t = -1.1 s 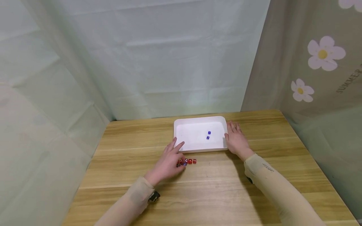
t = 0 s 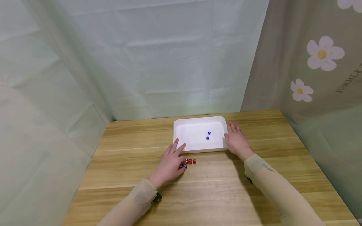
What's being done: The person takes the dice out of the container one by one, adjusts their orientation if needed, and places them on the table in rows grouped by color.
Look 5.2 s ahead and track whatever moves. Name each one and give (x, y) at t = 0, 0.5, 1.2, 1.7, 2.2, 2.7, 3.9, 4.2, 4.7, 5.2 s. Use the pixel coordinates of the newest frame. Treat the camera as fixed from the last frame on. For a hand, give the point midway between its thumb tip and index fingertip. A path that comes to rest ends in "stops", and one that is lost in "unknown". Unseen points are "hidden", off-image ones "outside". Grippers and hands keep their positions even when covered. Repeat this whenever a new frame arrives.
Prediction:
left hand: (178, 168) (178, 168) (178, 167) (188, 160) (196, 149) (200, 141) (201, 138) stops

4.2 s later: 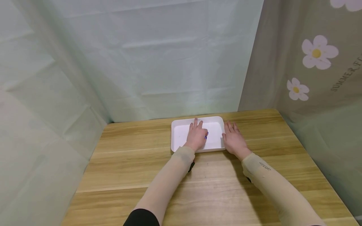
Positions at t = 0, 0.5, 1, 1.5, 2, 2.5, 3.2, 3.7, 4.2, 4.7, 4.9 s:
small blue die: (206, 137) (206, 138) (206, 138) (205, 138) (203, 139) (198, 144) (194, 155) (190, 165) stops
left hand: (199, 138) (199, 138) (199, 138) (199, 140) (197, 141) (192, 145) (188, 157) (183, 167) stops

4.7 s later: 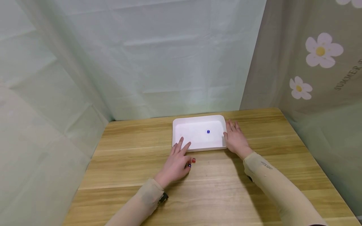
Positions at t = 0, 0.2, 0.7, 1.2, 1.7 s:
left hand: (183, 167) (184, 165) (195, 155) (201, 137) (201, 132)

